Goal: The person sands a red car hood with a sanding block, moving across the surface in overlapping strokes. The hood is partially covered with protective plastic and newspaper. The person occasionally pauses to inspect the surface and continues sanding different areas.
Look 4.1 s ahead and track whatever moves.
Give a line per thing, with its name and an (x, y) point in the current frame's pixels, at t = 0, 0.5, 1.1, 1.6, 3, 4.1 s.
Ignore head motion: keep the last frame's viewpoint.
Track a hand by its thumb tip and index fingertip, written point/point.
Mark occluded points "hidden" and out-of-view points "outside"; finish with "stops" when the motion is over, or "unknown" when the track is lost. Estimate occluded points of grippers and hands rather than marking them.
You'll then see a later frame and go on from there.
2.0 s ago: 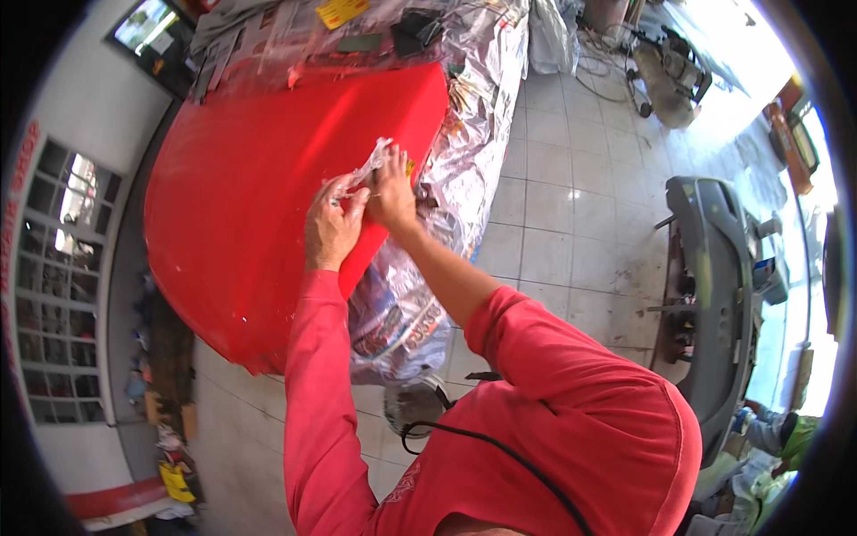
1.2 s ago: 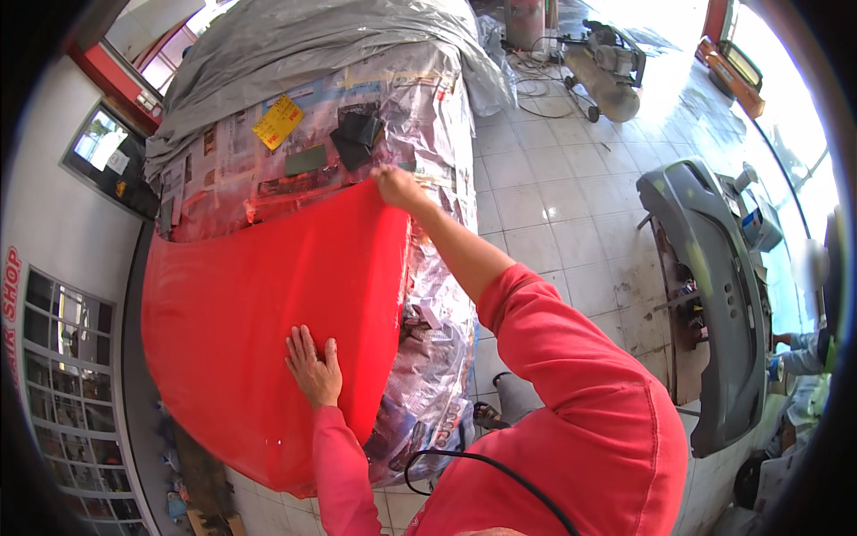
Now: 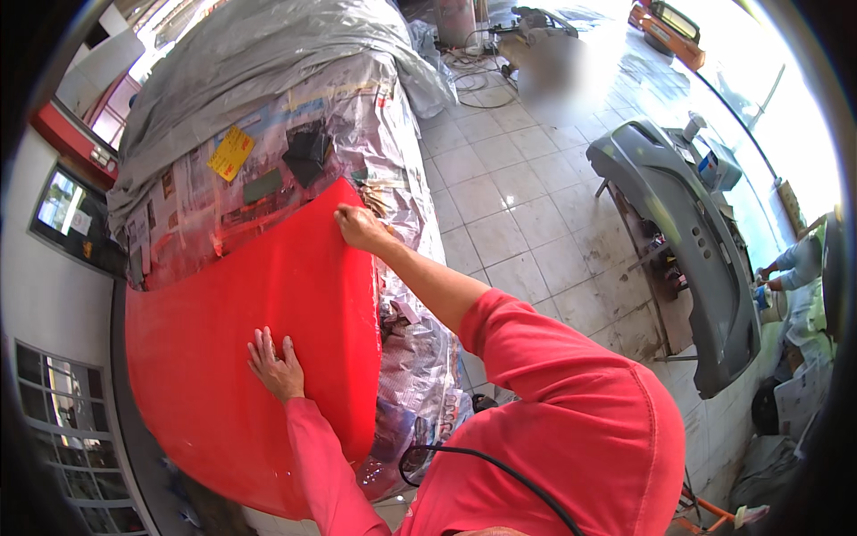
yellow sanding block wrapped in gray-green sandpaper: (347, 216) (341, 327) (357, 313) (378, 313) (354, 218) (352, 184)
left hand: (286, 338)/(265, 328) (323, 329)/(320, 321) (336, 324)/(338, 329) (365, 329)/(367, 335) (266, 361)/(242, 362) unknown
right hand: (335, 215)/(339, 214) (328, 326)/(331, 326) (377, 275)/(366, 285) (379, 291)/(371, 294) (346, 229)/(351, 202) (337, 199)/(344, 179)

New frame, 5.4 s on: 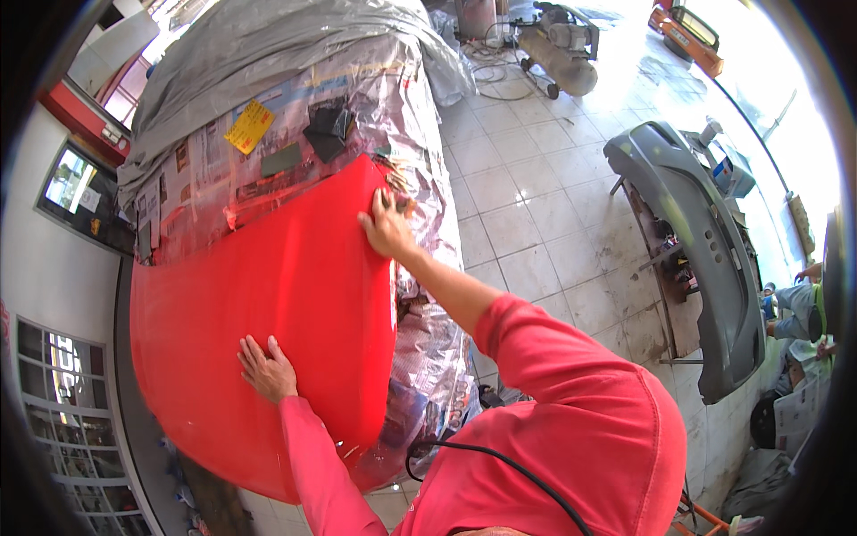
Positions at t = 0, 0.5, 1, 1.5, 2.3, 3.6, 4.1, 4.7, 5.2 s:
yellow sanding block wrapped in gray-green sandpaper: (383, 205) (384, 212) (382, 213) (374, 190) (367, 182) (375, 273) (371, 227) (381, 203) (390, 218)
right hand: (360, 217)/(382, 190) (352, 231)/(382, 199) (347, 239)/(381, 198) (342, 217)/(374, 179) (358, 201)/(357, 178) (362, 300)/(356, 277) (358, 243)/(355, 219) (363, 229)/(380, 201) (353, 244)/(392, 208)

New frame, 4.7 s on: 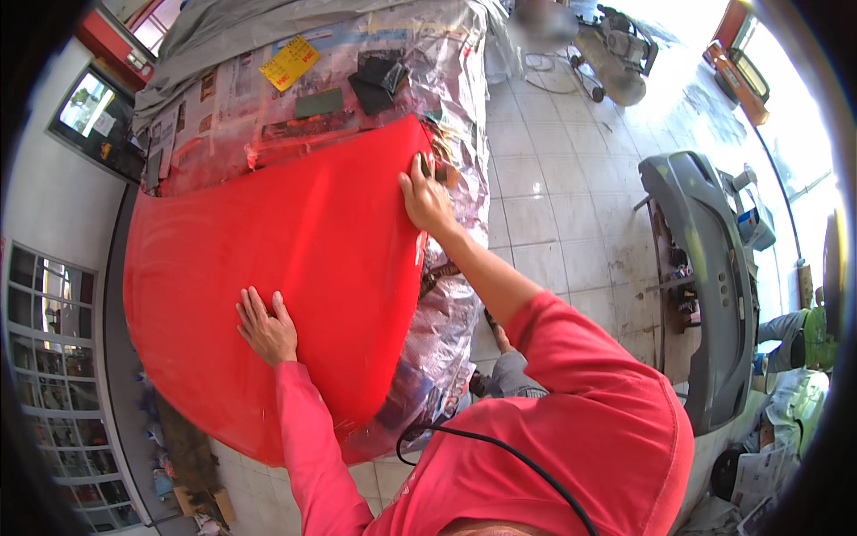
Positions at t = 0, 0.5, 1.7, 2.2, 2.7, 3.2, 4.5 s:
yellow sanding block wrapped in gray-green sandpaper: (423, 167) (429, 184) (422, 146) (415, 137) (393, 245) (381, 411) hidden
right hand: (400, 190)/(422, 164) (386, 204)/(434, 175) (399, 168)/(415, 137) (396, 154)/(408, 127) (373, 273)/(379, 230) (410, 408)/(363, 383) (330, 195)/(320, 167)

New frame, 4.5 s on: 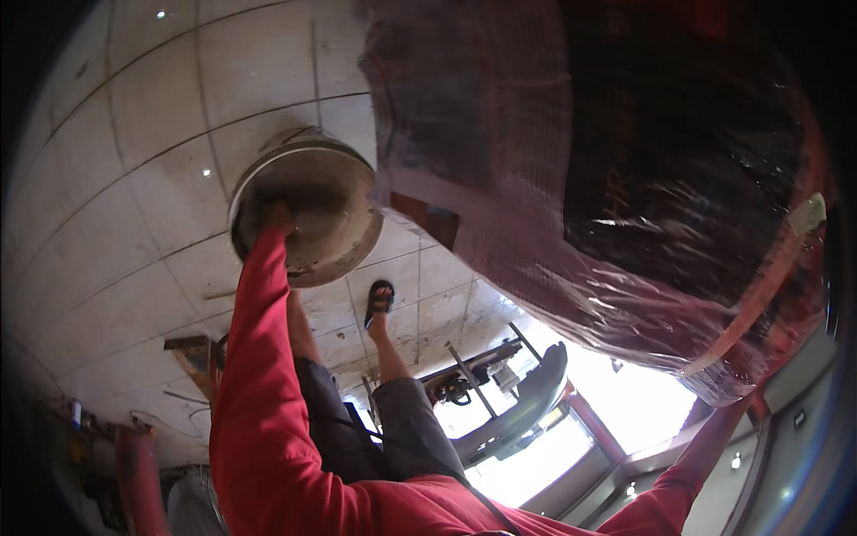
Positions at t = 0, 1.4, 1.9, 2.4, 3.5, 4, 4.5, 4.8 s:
yellow sanding block wrapped in gray-green sandpaper: hidden (773, 312) (768, 320) (759, 318) (755, 302) (761, 302) (768, 310) (771, 336)
left hand: (287, 220)/(284, 218) (749, 326)/(748, 318) (750, 306)/(747, 308) (737, 306)/(745, 309) (729, 298)/(742, 287) (737, 292)/(744, 292) (747, 308)/(751, 296) (741, 339)/(751, 320)
right hand: (788, 313)/(791, 299) (762, 310)/(753, 304) (432, 362)/(422, 353) (298, 376)/(288, 368) (271, 381)/(258, 376) (262, 371)/(249, 373) (261, 365)/(248, 368) (311, 360)/(293, 351)

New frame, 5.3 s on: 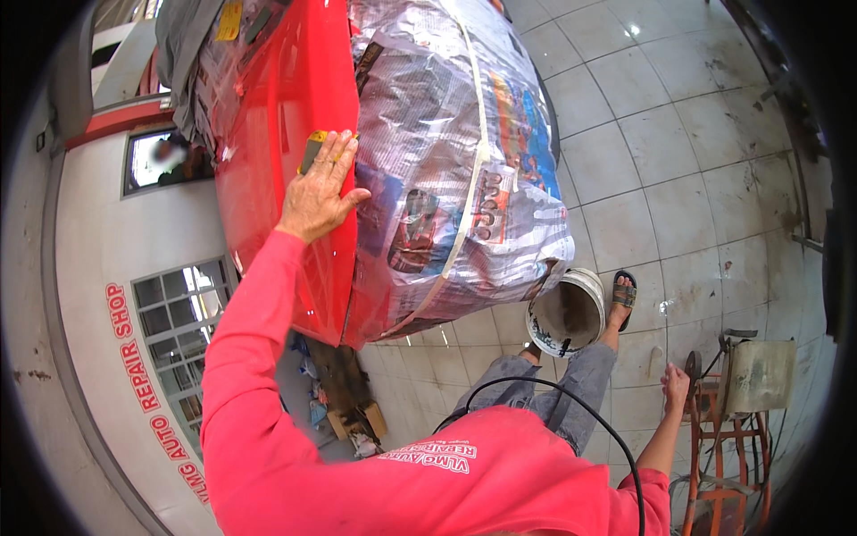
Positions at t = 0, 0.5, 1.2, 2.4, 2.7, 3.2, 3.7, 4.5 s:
yellow sanding block wrapped in gray-green sandpaper: (321, 153) (323, 119) (321, 227) (330, 270) (332, 286) (320, 244) (315, 198) (322, 203)
left hand: (371, 175)/(358, 126) (367, 156)/(353, 108) (372, 254)/(351, 207) (372, 299)/(353, 260) (370, 307)/(353, 270) (367, 263)/(346, 221) (368, 218)/(349, 174) (374, 227)/(356, 181)
right hand: (669, 361)/(668, 364) (662, 373)/(660, 377) (672, 373)/(670, 376) (622, 366)/(628, 361) (619, 389)/(626, 386) (615, 396)/(620, 394) (600, 367)/(607, 363) (603, 405)/(608, 405)

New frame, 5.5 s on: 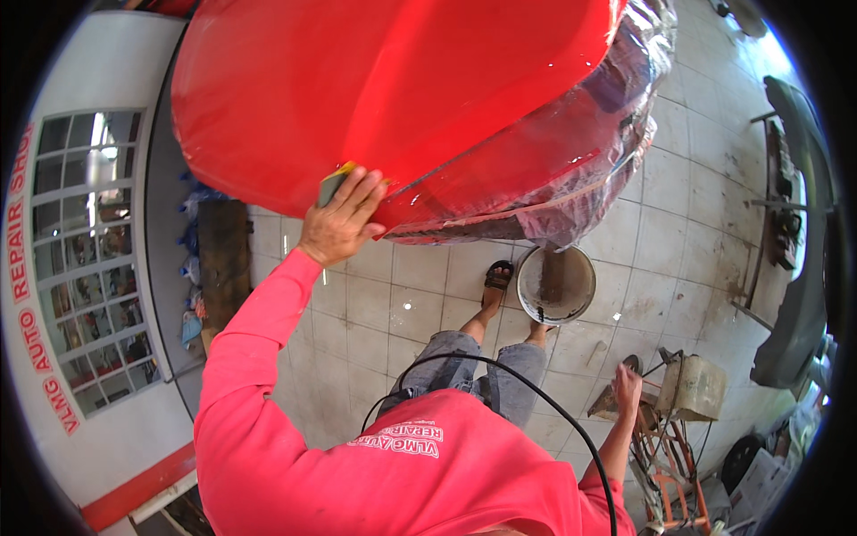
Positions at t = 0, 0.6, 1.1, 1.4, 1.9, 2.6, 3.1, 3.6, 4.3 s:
yellow sanding block wrapped in gray-green sandpaper: (340, 186) (455, 116) (547, 35) (489, 69) (554, 22) (529, 57) (354, 193) outside outside
left hand: (388, 222)/(389, 179) (455, 171)/(480, 140) (535, 93)/(568, 81) (501, 103)/(535, 92) (563, 70)/(585, 55) (560, 125)/(559, 71) (408, 211)/(385, 170) (484, 23)/outside outside
right hand: (620, 361)/(617, 366) (593, 331)/(594, 331) (599, 337)/(600, 336) (593, 364)/(590, 367) (597, 364)/(596, 366) (679, 243)/(684, 228) (527, 8)/outside (526, 11)/outside (541, 5)/outside

